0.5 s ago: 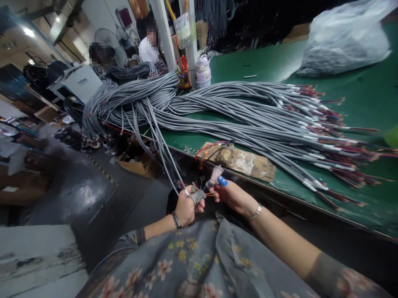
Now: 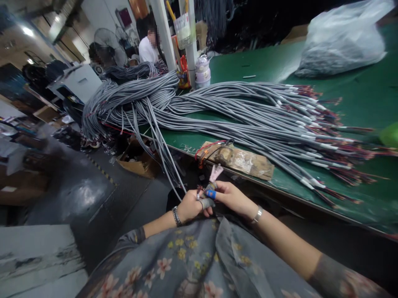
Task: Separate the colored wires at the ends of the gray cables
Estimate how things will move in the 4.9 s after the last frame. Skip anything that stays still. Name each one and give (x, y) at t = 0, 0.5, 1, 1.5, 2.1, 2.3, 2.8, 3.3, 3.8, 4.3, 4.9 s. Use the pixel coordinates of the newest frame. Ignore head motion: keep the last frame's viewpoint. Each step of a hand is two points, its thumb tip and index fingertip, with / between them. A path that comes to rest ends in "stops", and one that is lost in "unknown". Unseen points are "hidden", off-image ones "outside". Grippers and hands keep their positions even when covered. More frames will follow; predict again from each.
gray cable with colored wire ends: (185, 192) (189, 191) (189, 188) (190, 187) (188, 188) (189, 184) (191, 182) (190, 183) (190, 187) (185, 192) (183, 195)
left hand: (217, 202)/(211, 205) (213, 192)/(208, 199) (209, 186)/(208, 192) (211, 186)/(209, 192) (209, 188)/(208, 194) (209, 186)/(208, 192) (211, 185)/(209, 191) (208, 184)/(207, 191) (209, 189)/(208, 196) (215, 202)/(215, 202) (225, 206)/(217, 210)
right hand: (207, 192)/(209, 195) (208, 188)/(210, 192) (220, 169)/(213, 178) (218, 166)/(212, 173) (217, 166)/(214, 174) (220, 166)/(213, 175) (218, 163)/(210, 171) (218, 164)/(212, 172) (226, 165)/(215, 176) (212, 199)/(212, 197) (212, 194)/(216, 196)

